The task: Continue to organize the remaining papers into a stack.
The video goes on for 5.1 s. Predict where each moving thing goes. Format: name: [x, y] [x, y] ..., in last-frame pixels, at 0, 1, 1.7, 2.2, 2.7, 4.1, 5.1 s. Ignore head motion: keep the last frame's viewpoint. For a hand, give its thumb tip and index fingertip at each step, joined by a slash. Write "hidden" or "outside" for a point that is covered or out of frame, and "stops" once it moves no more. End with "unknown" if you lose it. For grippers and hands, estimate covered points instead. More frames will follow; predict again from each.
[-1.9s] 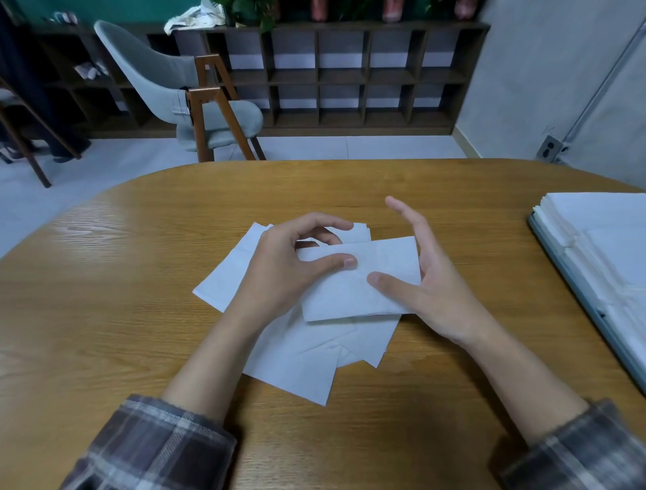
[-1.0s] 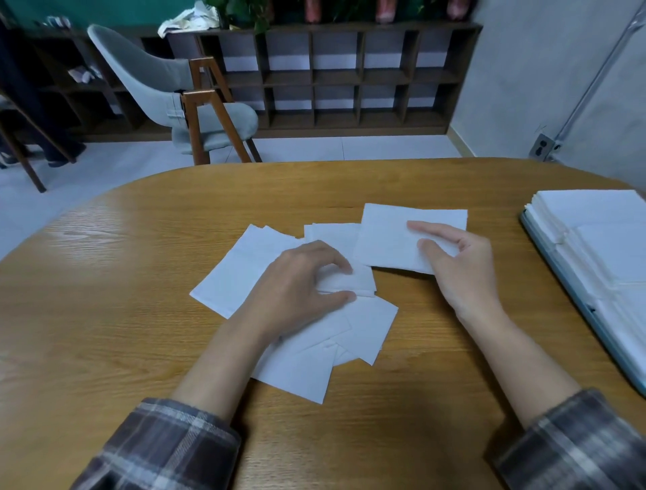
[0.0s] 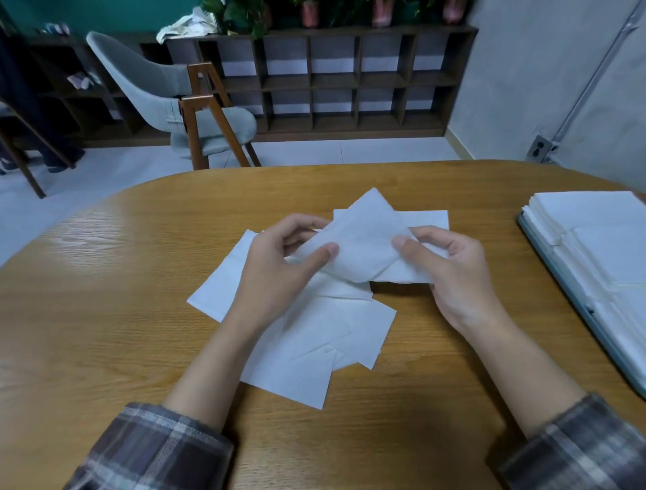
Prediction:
stack of white paper napkins: [416, 230] [358, 275] [396, 243] [400, 231] [386, 242] [370, 250] [399, 238]
white paper napkin: hidden hidden [343, 279] [337, 279] [354, 267] hidden hidden
left hand: [333, 247]/[328, 230] [344, 262]/[341, 239] [339, 273]/[336, 240] [338, 286]/[339, 282] [356, 266]/[352, 252] [342, 243]/[325, 209] [328, 295]/[335, 282]
right hand: [396, 241]/[393, 239] [368, 267]/[381, 206] [411, 248]/[395, 230] [410, 245]/[397, 218] [371, 269]/[368, 261] [389, 251]/[392, 207] [418, 248]/[405, 225]

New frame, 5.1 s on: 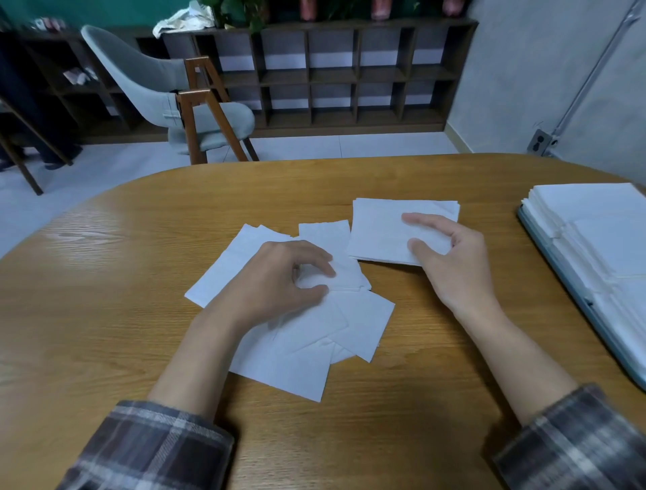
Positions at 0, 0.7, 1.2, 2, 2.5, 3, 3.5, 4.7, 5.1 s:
stack of white paper napkins: [398, 231] [375, 230] [397, 264] [364, 256] [373, 248] [394, 235] [392, 221] [402, 252] [372, 254]
white paper napkin: [338, 271] [348, 254] [354, 235] hidden hidden hidden hidden hidden hidden
white paper napkin: hidden hidden hidden hidden hidden [334, 263] [339, 258] [341, 246] [350, 255]
left hand: [326, 289]/[333, 275] [337, 250]/[341, 249] [319, 235]/[316, 220] [331, 251]/[327, 233] [336, 235]/[330, 214] [334, 273]/[339, 224] [330, 277]/[333, 276] [325, 236]/[322, 208] [321, 244]/[336, 242]
right hand: [417, 241]/[404, 217] [365, 270]/[365, 239] [399, 236]/[388, 228] [377, 248]/[388, 198] [386, 241]/[401, 192] [409, 240]/[395, 225] [395, 245]/[391, 212] [384, 244]/[385, 218] [380, 248]/[391, 202]

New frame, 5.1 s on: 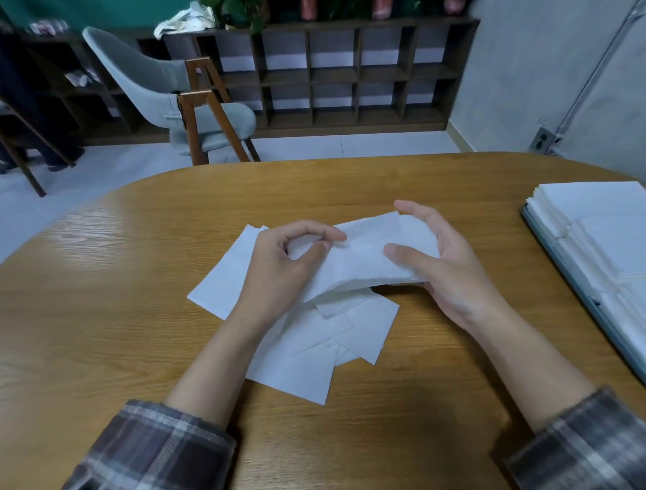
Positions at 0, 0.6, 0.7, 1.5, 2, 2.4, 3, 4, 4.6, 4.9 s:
stack of white paper napkins: [376, 255] [365, 264] [365, 264] [392, 236] [391, 236] [382, 233] [365, 254] [378, 252] [391, 244] [402, 228]
loose pile of white paper napkins: [301, 319] [301, 319] [301, 319] [301, 319] [301, 319] [301, 319] [301, 319] [301, 319] [308, 325] [309, 331]
white paper napkin: hidden hidden hidden [333, 287] [350, 274] [362, 272] [363, 252] hidden hidden hidden
left hand: [324, 245]/[340, 242] [336, 243]/[350, 234] [338, 244]/[352, 235] [295, 289]/[327, 259] [340, 273]/[340, 273] [355, 263]/[357, 260] [341, 240]/[339, 236] [339, 278]/[351, 217] [335, 290]/[341, 274] [345, 287]/[336, 281]
right hand: [384, 248]/[395, 202] [368, 262]/[385, 193] [371, 259]/[388, 191] [414, 243]/[397, 222] [410, 242]/[394, 222] [372, 261]/[371, 253] [378, 251]/[385, 205] [396, 253]/[380, 241] [411, 244]/[395, 230] [423, 233]/[408, 215]

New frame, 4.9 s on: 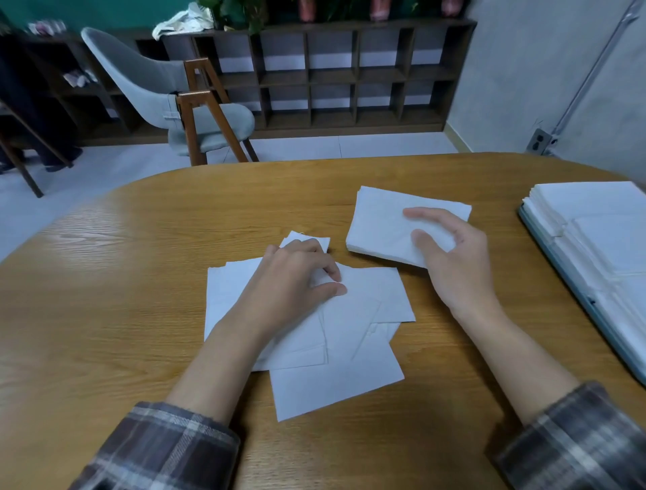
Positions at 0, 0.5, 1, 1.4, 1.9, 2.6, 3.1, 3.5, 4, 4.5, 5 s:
stack of white paper napkins: [400, 227] [384, 229] [364, 253] [371, 245] [393, 233] [398, 217] [388, 203] [378, 247] [374, 251] [381, 244] [374, 251]
white paper napkin: [338, 283] [358, 276] [362, 251] hidden hidden hidden hidden hidden hidden hidden hidden
white paper napkin: hidden hidden [371, 302] [371, 302] [371, 302] [369, 268] [381, 241] [373, 236] [373, 238] [382, 241] hidden
left hand: [343, 286]/[335, 280] [344, 245]/[344, 240] [338, 242]/[330, 218] [347, 240]/[321, 199] [362, 286]/[350, 228] [350, 264]/[347, 255] [346, 255]/[341, 222] [326, 233]/[312, 202] [324, 229]/[310, 199] [337, 232]/[317, 203] [359, 258]/[339, 200]
right hand: [420, 232]/[405, 215] [371, 247]/[367, 245] [374, 249]/[388, 197] [384, 241]/[411, 178] [415, 238]/[398, 219] [404, 223]/[396, 216] [413, 219]/[406, 217] [401, 231]/[393, 212] [394, 243]/[388, 219] [394, 244]/[403, 189] [368, 256]/[405, 186]

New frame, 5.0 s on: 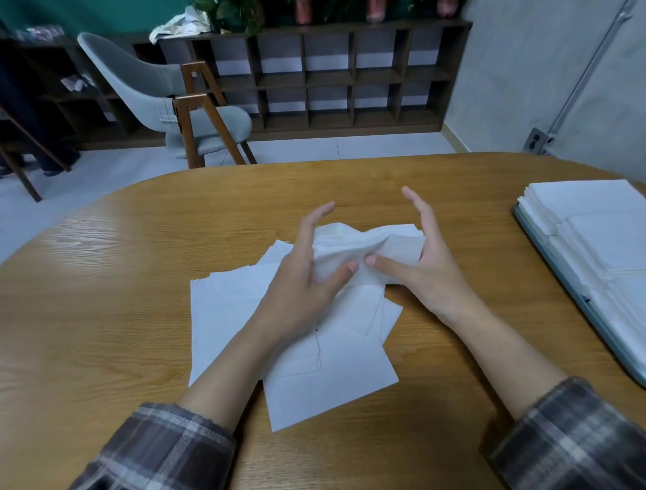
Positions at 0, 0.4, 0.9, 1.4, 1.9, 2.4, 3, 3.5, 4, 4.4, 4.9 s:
stack of white paper napkins: [368, 253] [355, 245] [388, 237] [388, 234] [378, 224] [392, 203] [370, 253] [396, 220] [397, 218] [403, 228] [396, 210]
white paper napkin: hidden [350, 303] [350, 303] [350, 295] [358, 271] [374, 239] [362, 240] [371, 242] [376, 251] [368, 265] [358, 263]
white paper napkin: hidden hidden hidden hidden hidden hidden hidden hidden hidden [392, 288] [369, 306]
left hand: [354, 259]/[333, 202] [323, 236]/[312, 194] [335, 282]/[344, 254] [337, 273]/[333, 267] [344, 252]/[339, 249] [330, 242]/[327, 245] [327, 238]/[317, 211] [356, 273]/[355, 256] [349, 285]/[360, 264] [351, 265]/[343, 276] [326, 223]/[318, 242]
right hand: [362, 258]/[398, 187] [380, 251]/[381, 207] [402, 241]/[396, 216] [401, 237]/[393, 219] [373, 245]/[373, 247] [411, 213]/[405, 212] [394, 231]/[383, 219] [407, 221]/[405, 218] [409, 225]/[413, 216] [418, 217]/[412, 215] [433, 204]/[404, 197]

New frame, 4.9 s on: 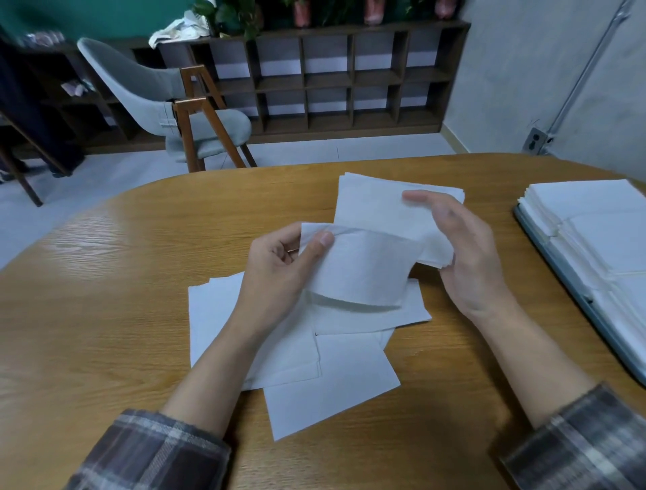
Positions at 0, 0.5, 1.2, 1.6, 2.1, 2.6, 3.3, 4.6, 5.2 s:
stack of white paper napkins: [396, 212] [388, 224] [377, 239] [369, 245] [381, 242] [388, 227] [366, 265] [377, 248] [387, 235]
white paper napkin: [358, 266] [355, 251] [377, 237] hidden hidden hidden hidden hidden hidden
white paper napkin: [371, 315] [371, 315] [371, 315] [371, 315] [390, 297] [366, 275] [361, 270] hidden hidden
white paper sheet: [333, 384] [333, 384] [333, 384] [333, 384] [333, 384] [333, 384] [333, 384] [333, 384] [352, 306]
left hand: [325, 226]/[318, 245] [314, 240]/[324, 238] [340, 243]/[319, 201] [350, 255]/[322, 202] [384, 314]/[379, 315] [345, 253]/[348, 239] [327, 243]/[328, 232] [370, 341]/[366, 319] [354, 259]/[331, 257]
right hand: [433, 206]/[403, 199] [382, 241]/[392, 196] [394, 236]/[423, 172] [389, 250]/[380, 231] [400, 245]/[386, 234] [389, 240]/[383, 247] [381, 238]/[382, 192] [402, 237]/[396, 202] [387, 244]/[372, 257]

